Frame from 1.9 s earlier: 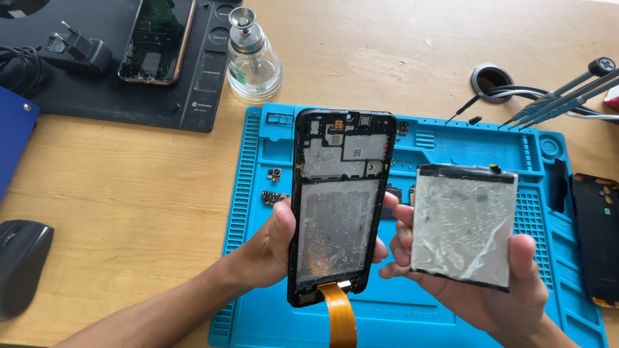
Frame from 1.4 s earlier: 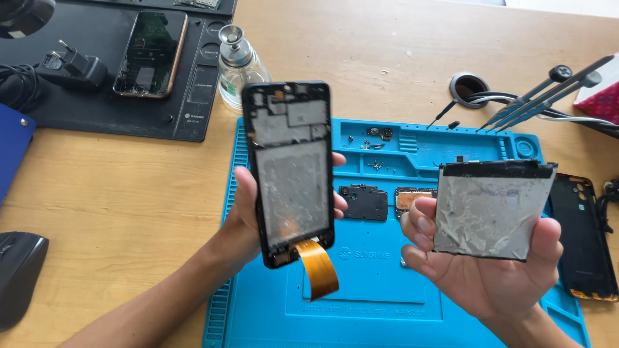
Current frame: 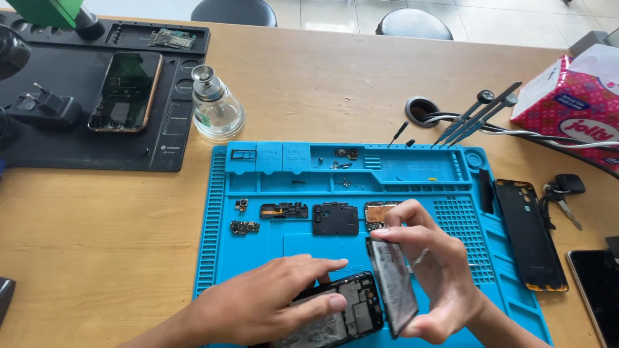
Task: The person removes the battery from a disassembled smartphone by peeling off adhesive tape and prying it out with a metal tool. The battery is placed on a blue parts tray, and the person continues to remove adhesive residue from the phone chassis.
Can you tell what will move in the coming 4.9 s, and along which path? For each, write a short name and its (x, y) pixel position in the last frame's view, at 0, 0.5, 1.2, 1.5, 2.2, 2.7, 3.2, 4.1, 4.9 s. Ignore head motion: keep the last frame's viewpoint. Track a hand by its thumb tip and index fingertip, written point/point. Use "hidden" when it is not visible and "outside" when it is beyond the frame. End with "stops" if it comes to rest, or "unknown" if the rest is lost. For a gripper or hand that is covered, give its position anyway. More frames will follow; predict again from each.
silver Samsung phone battery: (392, 285) (360, 288) (307, 258) (313, 263) (324, 265) (322, 261) stops
flat metal pry tool: (401, 267) (401, 267) (401, 267) (401, 267) (413, 252) (384, 214) (386, 214) (375, 221) (371, 223)
left hand: (340, 305)/(349, 266) (334, 339)/(347, 225) (322, 291)/(312, 214) (326, 303)/(321, 219) (332, 297)/(331, 228) (331, 289)/(331, 223) (331, 294)/(330, 224) (330, 289)/(327, 222) (329, 288)/(329, 224)
right hand: (412, 328)/(377, 236) (369, 331)/(352, 242) (397, 235)/(396, 223) (407, 245)/(389, 241) (407, 280)/(404, 271) (404, 247)/(394, 238) (412, 240)/(410, 228) (407, 251)/(399, 239) (405, 250)/(398, 242)

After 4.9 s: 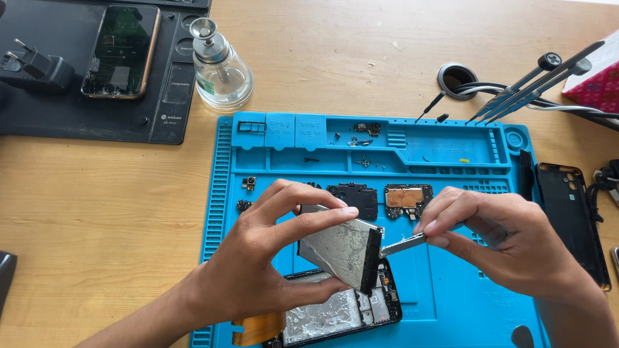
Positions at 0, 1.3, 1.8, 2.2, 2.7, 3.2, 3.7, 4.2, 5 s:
silver Samsung phone battery: (339, 249) (343, 250) (337, 245) (341, 253) (341, 253) (338, 247) (336, 227) (336, 239) (328, 241)
flat metal pry tool: (430, 236) (418, 247) (431, 261) (425, 272) (424, 271) (429, 269) (469, 222) (448, 235) (407, 247)
left hand: (347, 283)/(351, 213) (349, 280)/(353, 217) (332, 256)/(349, 250) (341, 257)/(354, 256) (341, 262)/(353, 262) (334, 260)/(349, 251) (329, 242)/(347, 224) (332, 252)/(349, 233) (329, 256)/(335, 244)
right hand: (436, 243)/(429, 235) (417, 267)/(434, 255) (464, 341)/(420, 285) (436, 315)/(414, 286) (447, 328)/(415, 291) (458, 328)/(421, 288) (475, 226)/(482, 237) (444, 235)/(438, 227) (409, 256)/(409, 245)

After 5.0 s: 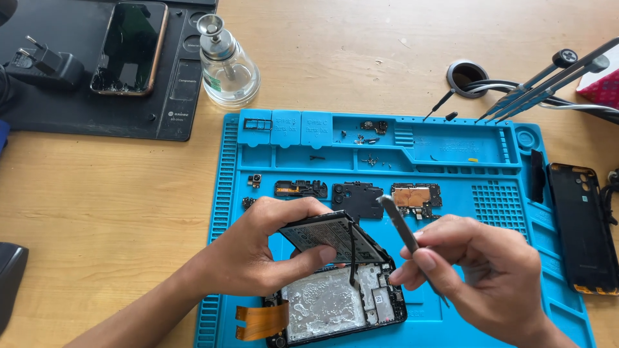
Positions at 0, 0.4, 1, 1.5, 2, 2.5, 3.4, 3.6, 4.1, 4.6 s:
silver Samsung phone battery: (334, 240) (336, 246) (331, 242) (331, 240) (332, 239) (332, 239) (332, 239) (332, 237) (293, 177) (292, 179)
flat metal pry tool: (414, 246) (407, 258) (400, 249) (397, 242) (397, 239) (398, 239) (399, 238) (397, 236) (474, 162) (480, 164)
left hand: (335, 254)/(341, 242) (336, 256)/(345, 246) (340, 259)/(343, 245) (340, 261)/(346, 239) (339, 258)/(348, 235) (338, 257)/(347, 236) (341, 257)/(349, 236) (339, 256)/(348, 235) (305, 185)/(306, 160) (302, 188)/(299, 169)
right hand: (416, 256)/(417, 245) (411, 276)/(413, 253) (406, 264)/(407, 253) (402, 255)/(401, 246) (401, 254)/(401, 245) (405, 251)/(404, 242) (405, 252)/(405, 243) (402, 251)/(404, 242) (477, 170)/(477, 158) (489, 164)/(495, 149)

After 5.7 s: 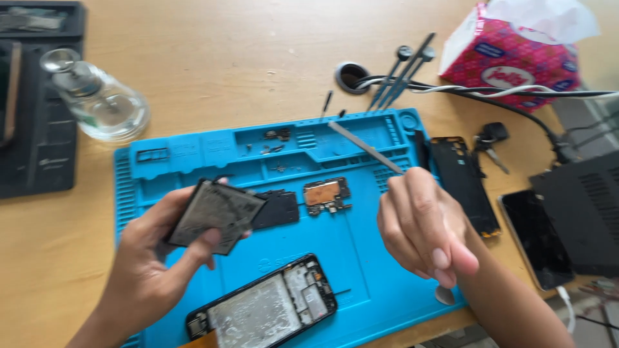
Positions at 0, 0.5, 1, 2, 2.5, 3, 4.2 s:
black phone chassis with orange flex cable: (263, 307) (263, 307) (263, 307) (263, 307) (263, 307) (258, 321) (282, 279)
silver Samsung phone battery: (218, 217) (254, 232) (346, 153) (386, 210) (382, 207) stops
left hand: (219, 232)/(218, 190) (222, 255)/(237, 221) (220, 229)/(237, 193) (179, 208)/(172, 215) (173, 211)/(164, 213) outside/(220, 325) (177, 318)/(162, 322)
right hand: (479, 268)/(442, 264) (299, 259)/(288, 240) (368, 169)/(363, 171) (403, 207)/(399, 217) (404, 242)/(418, 245) outside/(236, 294) (320, 335)/(314, 247)

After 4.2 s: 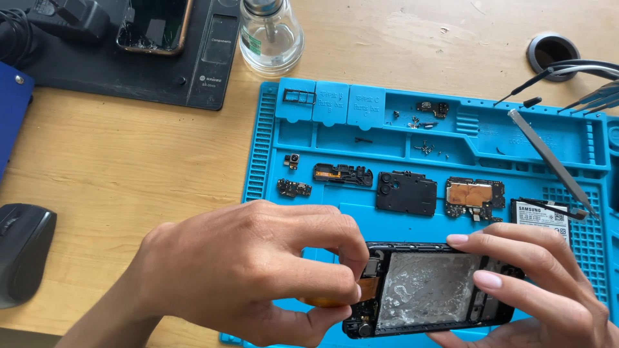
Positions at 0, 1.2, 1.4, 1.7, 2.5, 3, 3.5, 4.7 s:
black phone chassis with orange flex cable: (430, 290) (444, 292) (430, 301) (409, 279) (401, 296) (402, 305) (430, 329) outside
flat metal pry tool: (551, 161) (551, 161) (551, 161) (553, 161) (577, 155) (508, 287) (496, 296) (516, 325)
left hand: (350, 306)/(334, 304) outside/(438, 230) outside/(444, 237) (376, 343)/(419, 214) outside/(431, 242) outside/(434, 228) outside/(462, 275) outside/(485, 297)
right hand: outside/(477, 267) outside/(548, 289) outside/(530, 299) (570, 184)/(593, 167) (596, 174)/(592, 143) (521, 343)/(515, 286) outside/(485, 294) (467, 331)/(490, 309)

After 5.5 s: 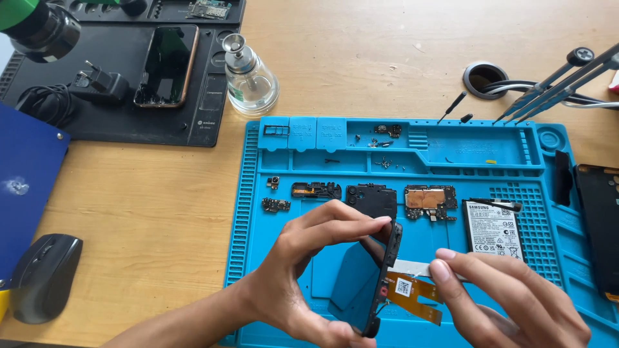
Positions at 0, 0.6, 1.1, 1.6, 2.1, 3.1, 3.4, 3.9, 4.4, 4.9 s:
black phone chassis with orange flex cable: (368, 277) (340, 236) (298, 219) (310, 241) (344, 291) (350, 206) (377, 232) (339, 185) (360, 203) (395, 244)
flat metal pry tool: (455, 274) (464, 242) (498, 169) (501, 179) stops
left hand: (358, 338)/(383, 222) (329, 272)/(354, 189) (247, 168)/(335, 166) (314, 214)/(353, 195) (363, 292)/(371, 244) (340, 242)/(334, 165) (351, 261)/(363, 194) (339, 230)/(301, 137) (362, 281)/(311, 150) (372, 316)/(340, 190)
right hand: (429, 308)/(429, 265) (471, 248)/(458, 237) (499, 183)/(496, 157) (497, 181)/(497, 162) (395, 274)/(385, 268) (393, 273)/(421, 202) (395, 277)/(390, 270) (391, 337)/(383, 327) (402, 340)/(399, 318) (439, 264)/(425, 245)

